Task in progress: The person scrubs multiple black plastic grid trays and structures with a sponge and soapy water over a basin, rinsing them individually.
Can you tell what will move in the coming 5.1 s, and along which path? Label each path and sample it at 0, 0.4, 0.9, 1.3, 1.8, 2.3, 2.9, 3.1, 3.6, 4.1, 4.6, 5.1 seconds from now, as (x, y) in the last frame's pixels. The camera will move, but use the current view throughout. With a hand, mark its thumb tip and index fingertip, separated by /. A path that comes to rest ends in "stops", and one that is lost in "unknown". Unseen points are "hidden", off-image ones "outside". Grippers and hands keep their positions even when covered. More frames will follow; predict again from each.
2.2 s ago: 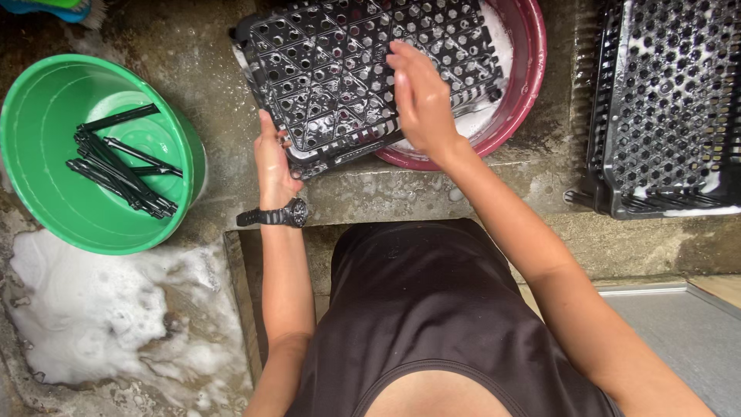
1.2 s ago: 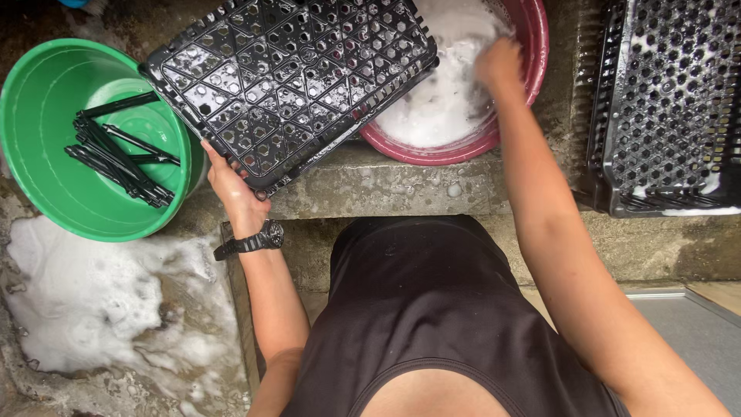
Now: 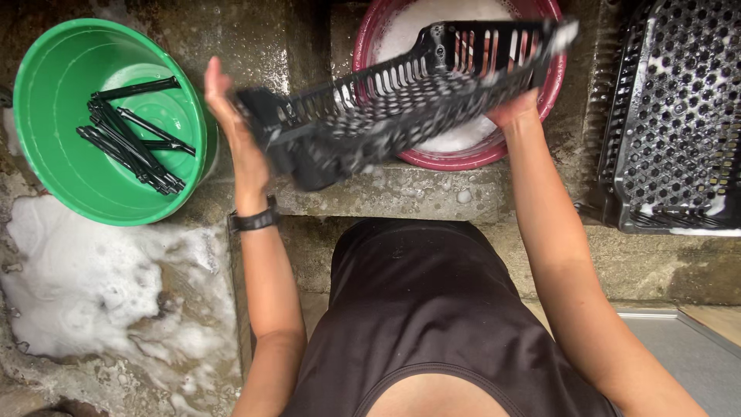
black plastic grid tray: (399, 107) (404, 126) (338, 109) (324, 108) (367, 102) (418, 92) (323, 89) (214, 137) (119, 180) (76, 104) stops
black plastic grid tray: (689, 116) (689, 116) (689, 116) (689, 116) (689, 116) (689, 116) (689, 116) (689, 116) (689, 116) (689, 116) (689, 116) (673, 115)
left hand: (234, 131)/(220, 64) (278, 90)/(253, 75) (259, 126)/(210, 73) (232, 115)/(154, 57) (320, 90)/(276, 31) (364, 224)/(372, 227) (217, 220)/(162, 205) (143, 249)/(136, 233) (65, 280)/(60, 256) (160, 286)/(150, 288) (392, 100)/(390, 81) (476, 52)/(456, 74)
right hand: (527, 40)/(496, 46) (516, 72)/(500, 41) (507, 61)/(501, 51) (495, 30)/(474, 39) (452, 26)/(429, 30) (498, 57)/(531, 2) (436, 47)/(456, 2) (327, 46)/(335, 0) (197, 86)/(204, 26) (332, 60)/(343, 28) (449, 61)/(440, 63) (589, 74)/(635, 34)

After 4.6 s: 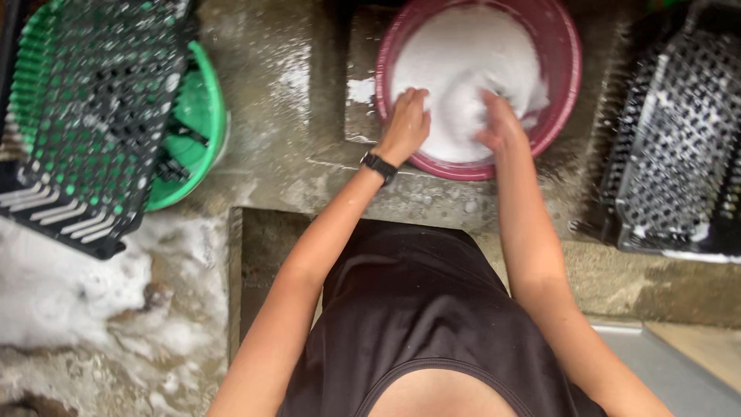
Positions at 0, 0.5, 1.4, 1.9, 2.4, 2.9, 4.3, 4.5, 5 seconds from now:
black plastic grid tray: (685, 139) (682, 176) (600, 145) (424, 66) (440, 70) (425, 68) (471, 62) (434, 86) (454, 55)
round mint green sponge: hidden hidden hidden hidden hidden (652, 41) (437, 76) (496, 40) (376, 108)
left hand: (424, 110)/(425, 93) (509, 83)/(486, 100) (444, 57)/(465, 58) (379, 69)/(343, 18) (389, 76)/(360, 28) (365, 70)/(343, 32) (418, 135)/(404, 62) (415, 154)/(406, 74) (410, 101)/(398, 60)
right hand: (481, 88)/(471, 88) (609, 124)/(657, 95) (531, 194)/(523, 175) (499, 113)/(504, 120) (647, 27)/(648, 35) (657, 31)/(679, 31) (424, 80)/(447, 56) (483, 29)/(502, 15) (364, 124)/(367, 78)

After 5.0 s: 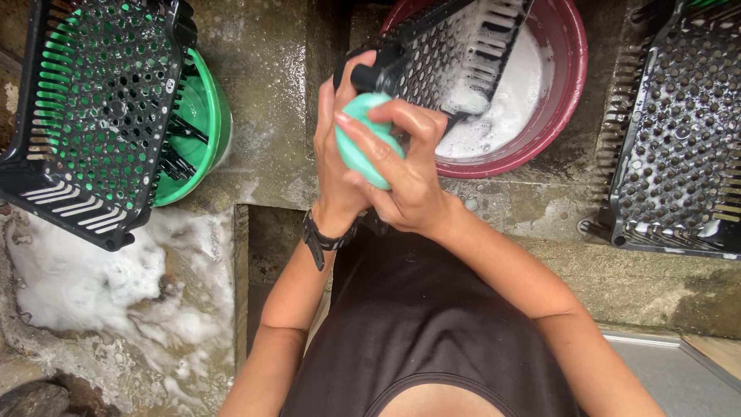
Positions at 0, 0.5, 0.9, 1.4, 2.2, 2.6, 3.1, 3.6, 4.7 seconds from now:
black plastic grid tray: (446, 70) (473, 82) (483, 89) (416, 101) (570, 86) (541, 65) (535, 53) (503, 49) (520, 79)
round mint green sponge: (367, 137) (392, 104) (380, 85) (433, 51) (569, 30) (476, 60) (510, 36) (480, 71) (478, 68)
left hand: (403, 127)/(384, 88) (387, 166)/(356, 105) (360, 176)/(321, 116) (308, 116)/(281, 63) (535, 68)/(545, 39) (466, 82)/(467, 49) (520, 65)/(508, 4) (481, 74)/(508, 38) (503, 117)/(512, 86)
right hand: (354, 164)/(350, 120) (404, 112)/(389, 78) (383, 115)/(386, 67) (514, 61)/outside (660, 113)/outside (495, 120)/(632, 25) (496, 138)/(515, 60) (465, 142)/(552, 37) (559, 52)/(578, 66)

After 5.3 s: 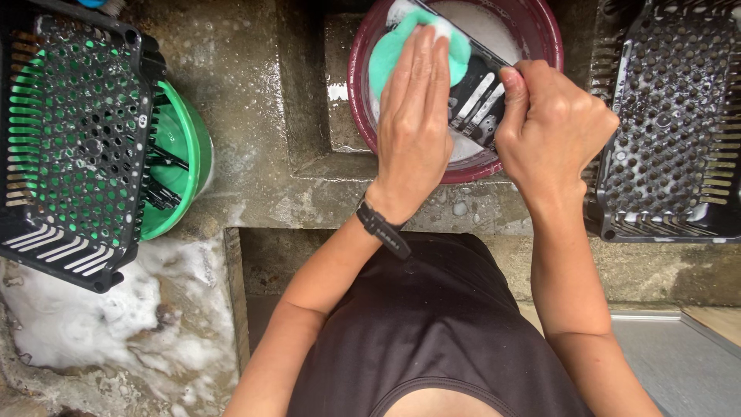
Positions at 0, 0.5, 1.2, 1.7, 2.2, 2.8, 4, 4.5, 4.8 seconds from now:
black plastic grid tray: (469, 87) (454, 86) (430, 62) (427, 52) (424, 72) (435, 60) (415, 103) (448, 114) (441, 127)
round mint green sponge: (417, 60) (417, 66) (462, 62) (478, 79) (422, 66) (475, 106) (324, 47) (424, 108) (353, 30)
left hand: (433, 102)/(440, 47) (454, 105)/(443, 56) (446, 70)/(465, 36) (448, 97)/(487, 63) (387, 92)/(426, 47) (449, 132)/(481, 80) (334, 49)/(302, 11) (406, 134)/(409, 89) (339, 75)/(336, 22)
right hand: (508, 73)/(518, 91) (528, 102)/(519, 96) (528, 33)/(496, 76) (550, 65)/(505, 88) (548, 99)/(503, 120) (566, 89)/(515, 106) (428, 95)/(431, 92) (441, 93)/(446, 80) (441, 118)/(436, 91)

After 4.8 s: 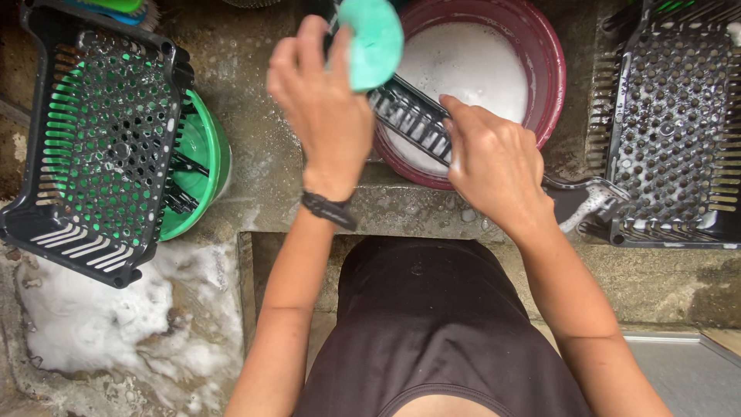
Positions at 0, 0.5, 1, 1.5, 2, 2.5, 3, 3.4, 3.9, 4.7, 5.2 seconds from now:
black plastic grid tray: (452, 133) (454, 114) (473, 115) (479, 136) (452, 125) (464, 123) (469, 123) (463, 124) (522, 143) (499, 141) (502, 140)
round mint green sponge: (368, 42) (410, 58) (404, 40) (426, 83) (528, 155) (521, 128) (395, 58) (391, 93) (439, 88) (470, 128) (457, 127)
left hand: (354, 84)/(353, 35) (418, 103)/(433, 64) (416, 67)/(426, 39) (416, 127)/(421, 79) (508, 189)/(522, 154) (507, 179)/(519, 107) (440, 82)/(407, 39) (407, 97)/(395, 80) (432, 92)/(428, 66) (490, 131)/(485, 116) (464, 148)/(482, 113)
right hand: (452, 125)/(447, 99) (472, 130)/(460, 97) (577, 121)/(580, 127) (595, 107)/(583, 127) (576, 86)/(538, 134) (575, 95)/(553, 75) (507, 145)/(501, 112) (505, 144)/(495, 108) (599, 136)/(597, 159) (559, 141)/(566, 177) (554, 143)/(559, 177)

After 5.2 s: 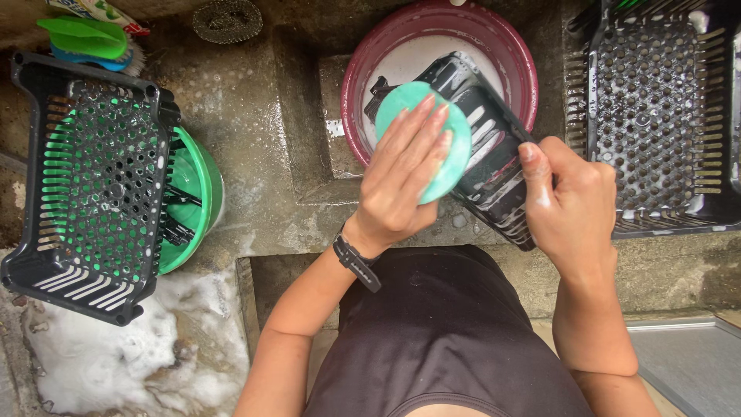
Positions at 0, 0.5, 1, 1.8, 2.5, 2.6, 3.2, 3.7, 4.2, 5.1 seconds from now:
black plastic grid tray: (475, 145) (455, 143) (442, 104) (482, 105) (496, 97) (501, 95) (520, 99) (489, 96) (535, 103) (520, 111)
round mint green sponge: (424, 139) (429, 118) (461, 141) (423, 160) (461, 157) (449, 137) (444, 132) (469, 167) (452, 155) (405, 142)
left hand: (435, 157)/(442, 124) (437, 161)/(454, 121) (452, 170)/(472, 134) (417, 185)/(438, 176) (487, 189)/(488, 174) (462, 169)/(471, 151) (443, 151)/(450, 136) (470, 194)/(486, 174) (459, 176)/(467, 162) (424, 153)/(418, 139)
right hand: (523, 143)/(535, 175) (498, 144)/(493, 157) (506, 123)/(478, 133) (562, 70)/(526, 86) (609, 91)/(571, 70) (597, 96)/(567, 79) (584, 123)/(583, 101) (576, 120)/(572, 98) (609, 122)/(613, 103) (663, 153)/(640, 135)

